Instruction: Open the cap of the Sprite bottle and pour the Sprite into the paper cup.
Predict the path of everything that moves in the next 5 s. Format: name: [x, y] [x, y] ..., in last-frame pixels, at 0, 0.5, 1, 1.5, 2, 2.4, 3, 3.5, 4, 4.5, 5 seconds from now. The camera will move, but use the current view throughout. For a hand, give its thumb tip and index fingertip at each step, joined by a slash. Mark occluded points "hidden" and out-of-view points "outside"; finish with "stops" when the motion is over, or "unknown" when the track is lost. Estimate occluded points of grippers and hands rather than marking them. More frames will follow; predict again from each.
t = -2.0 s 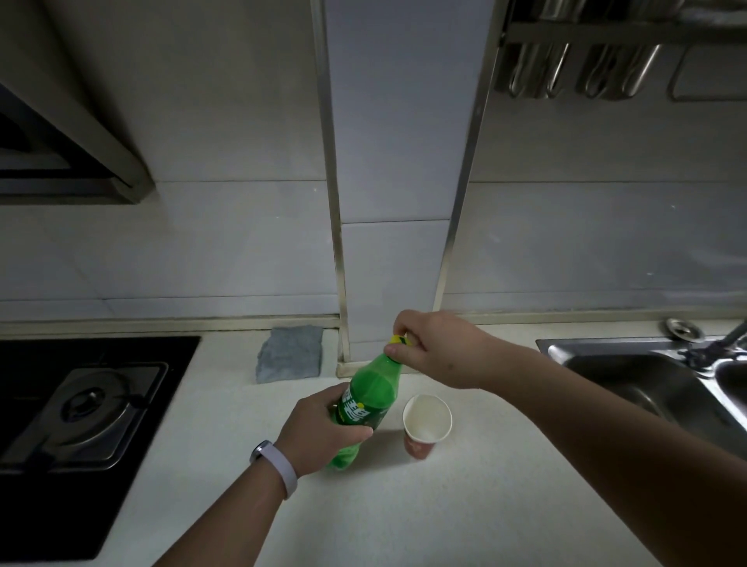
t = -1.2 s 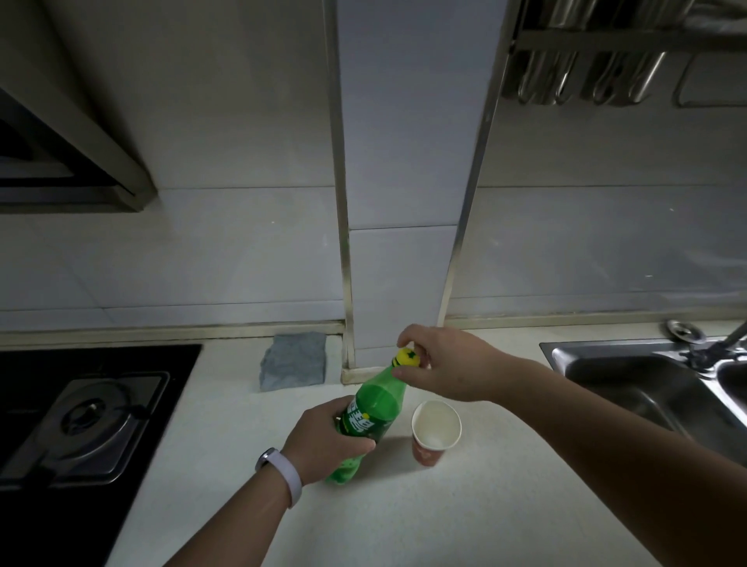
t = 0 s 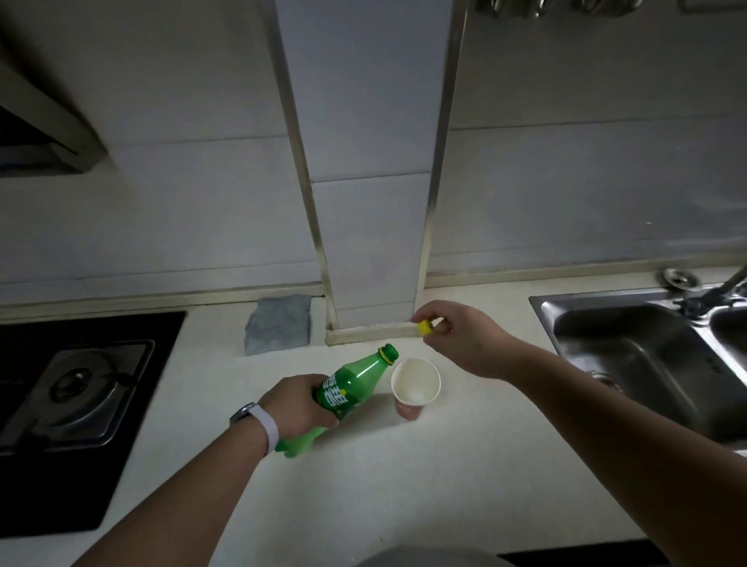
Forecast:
green Sprite bottle: [338, 395] [345, 405] [352, 411] [355, 406] [351, 401] [346, 397] [339, 396] stops
yellow bottle cap: [425, 327] [444, 345] [459, 356] [466, 361] [471, 366] [468, 367] [465, 370] [462, 374] [457, 377] [455, 381] [453, 388]
left hand: [339, 427]/[343, 399] [343, 433]/[341, 412] [348, 440]/[345, 416] [350, 435]/[345, 411] [343, 428]/[338, 408] [340, 426]/[335, 403] [332, 424]/[326, 402] [331, 423]/[325, 402] [329, 425]/[323, 404] [332, 421]/[324, 400] [330, 419]/[322, 400]
right hand: [424, 335]/[411, 321] [443, 354]/[434, 337] [456, 364]/[447, 347] [463, 368]/[456, 351] [466, 373]/[461, 356] [464, 375]/[459, 358] [461, 380]/[456, 363] [459, 383]/[453, 366] [454, 387]/[449, 371] [451, 389]/[448, 373] [450, 396]/[446, 379]

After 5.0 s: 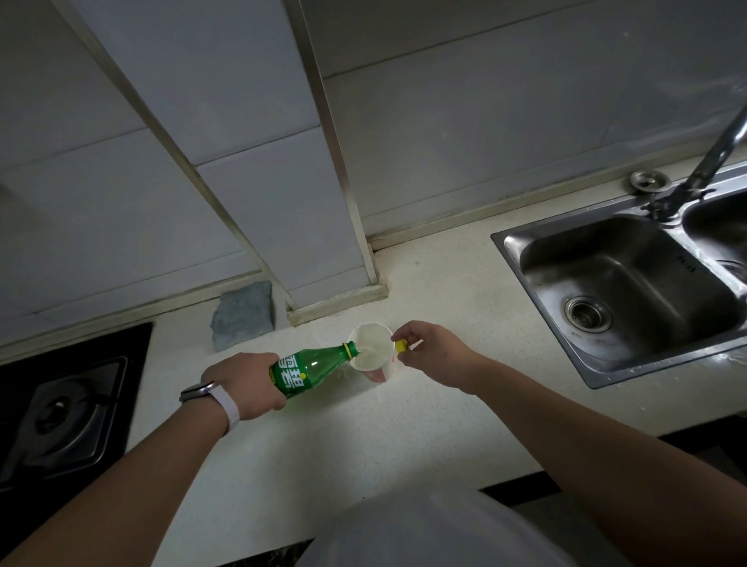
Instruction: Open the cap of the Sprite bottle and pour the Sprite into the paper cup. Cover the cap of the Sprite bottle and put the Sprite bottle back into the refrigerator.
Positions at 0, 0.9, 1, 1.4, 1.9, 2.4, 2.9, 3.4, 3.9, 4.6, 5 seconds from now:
green Sprite bottle: [288, 375] [284, 376] [285, 376] [287, 373] [303, 365] [299, 384] [292, 402] [288, 394] [296, 387] [300, 387] [293, 383]
yellow bottle cap: [400, 346] [407, 352] [406, 352] [406, 350] [400, 332] [335, 316] [316, 344] [312, 338] [323, 333] [335, 324] [333, 322]
left hand: [281, 401]/[272, 384] [280, 402]/[272, 383] [280, 402]/[272, 383] [282, 401]/[275, 382] [310, 396]/[306, 370] [311, 419]/[310, 379] [302, 435]/[298, 392] [297, 428]/[299, 381] [302, 422]/[304, 379] [315, 412]/[312, 380] [309, 413]/[305, 371]
right hand: [398, 355]/[392, 339] [404, 360]/[397, 345] [404, 359]/[398, 345] [405, 358]/[397, 344] [399, 343]/[395, 328] [339, 324]/[323, 308] [302, 354]/[327, 347] [306, 339]/[333, 338] [313, 343]/[321, 325] [319, 314]/[347, 321] [331, 332]/[324, 319]

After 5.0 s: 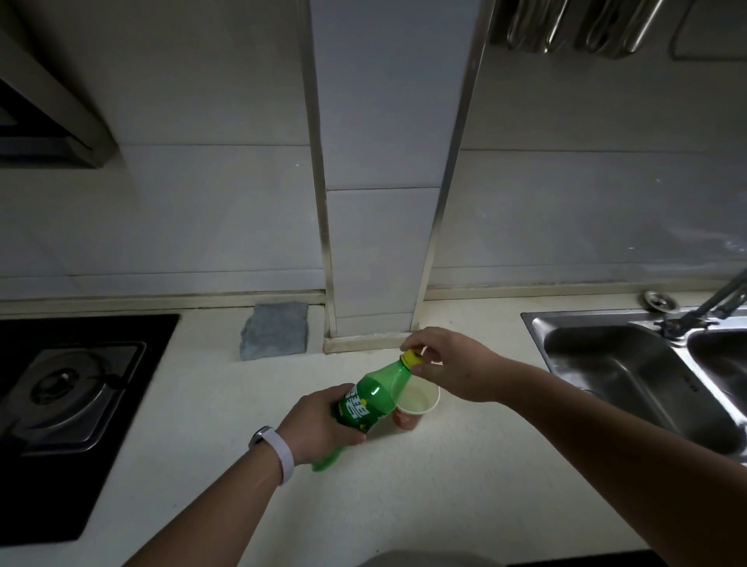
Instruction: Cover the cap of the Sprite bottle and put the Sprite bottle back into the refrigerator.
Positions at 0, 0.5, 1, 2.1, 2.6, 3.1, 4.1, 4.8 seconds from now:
green Sprite bottle: [360, 408] [349, 407] [347, 410] [340, 379] [168, 471] outside hidden hidden
yellow bottle cap: [412, 358] [399, 359] [401, 374] [277, 301] [54, 392] outside hidden hidden
left hand: [369, 442]/[375, 398] [355, 439]/[357, 393] [348, 434]/[348, 396] [383, 397]/[347, 370] [221, 489]/[171, 459] outside unknown
right hand: [410, 366]/[402, 352] [396, 367]/[392, 355] [397, 378]/[394, 368] [395, 406]/[384, 414] [245, 486]/[226, 495] outside outside unknown

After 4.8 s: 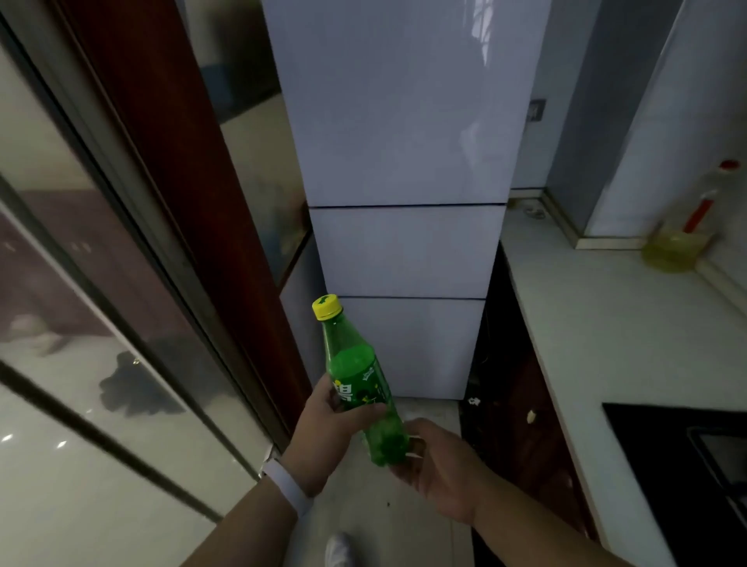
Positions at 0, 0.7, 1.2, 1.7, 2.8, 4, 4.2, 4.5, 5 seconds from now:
green Sprite bottle: [362, 386] [303, 247] [290, 182] [284, 166] [266, 158] [289, 201] [316, 206] [350, 225] [428, 234]
yellow bottle cap: [327, 306] [287, 191] [271, 128] [262, 115] [239, 99] [279, 134] [310, 134] [345, 139] [445, 137]
white upper refrigerator door: [403, 93] [403, 93] [403, 93] [397, 8] [382, 49] [449, 56] [459, 62] [518, 53] [606, 34]
left hand: [382, 413]/[369, 373] [306, 255]/[305, 241] [304, 195]/[296, 180] [302, 179]/[286, 157] [286, 171]/[269, 151] [302, 221]/[295, 198] [327, 228]/[322, 204] [362, 253]/[357, 222] [435, 267]/[437, 232]
right hand: [396, 432]/[387, 436] [325, 280]/[318, 283] [322, 209]/[319, 212] [300, 144]/[294, 137] [284, 154]/[280, 139] [326, 212]/[333, 204] [360, 233]/[366, 219] [428, 266]/[430, 229] [514, 284]/[543, 221]

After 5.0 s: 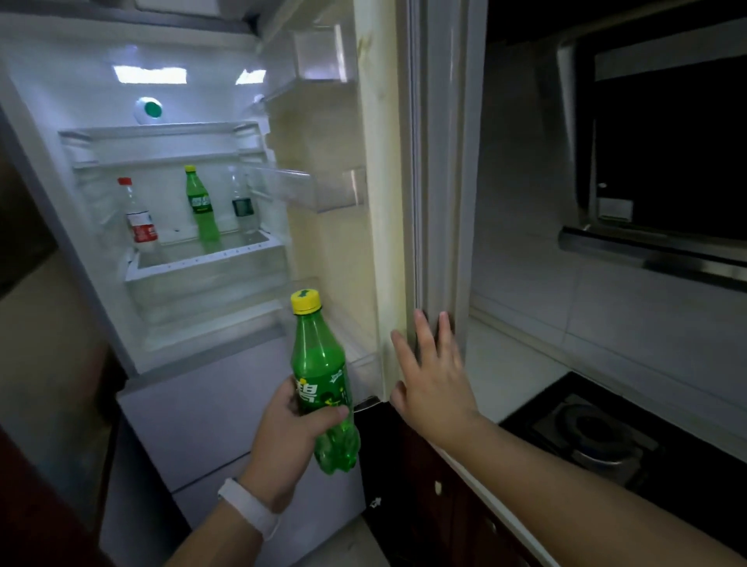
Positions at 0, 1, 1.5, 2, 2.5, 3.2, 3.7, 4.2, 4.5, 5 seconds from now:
green Sprite bottle: [323, 388] [384, 332] [335, 321] [248, 305] [198, 256] [182, 214] [185, 214] stops
yellow bottle cap: [306, 300] [373, 255] [313, 238] [219, 230] [168, 192] [166, 162] [171, 169] [182, 171] stops
white upper refrigerator door: [362, 193] [378, 183] [392, 195] stops
left hand: [343, 417]/[331, 383] [396, 356]/[390, 330] [356, 340]/[342, 317] [269, 321]/[257, 303] [210, 269]/[208, 257] [192, 226]/[186, 211] [197, 225]/[190, 211] [202, 224]/[197, 215] [199, 223]/[189, 216] [188, 236]/[177, 229]
right hand: [404, 395]/[401, 338] [454, 324]/[471, 281] [362, 355]/[364, 329] [271, 351]/[267, 340] [212, 292]/[217, 287] [189, 243]/[188, 239] [199, 239]/[192, 235] [204, 240]/[198, 237] [205, 241]/[197, 238] [210, 247]/[208, 247]

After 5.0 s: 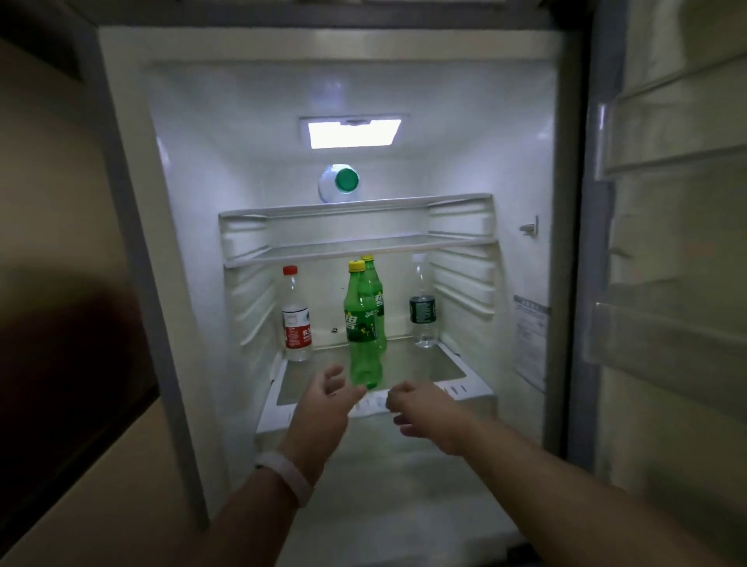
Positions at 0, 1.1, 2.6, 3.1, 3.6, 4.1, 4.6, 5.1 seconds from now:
white upper refrigerator door: [671, 298] [671, 298] hidden hidden hidden outside [380, 401] [373, 385]
left hand: [360, 388]/[344, 366] outside unknown
right hand: [388, 404]/[385, 403] outside unknown

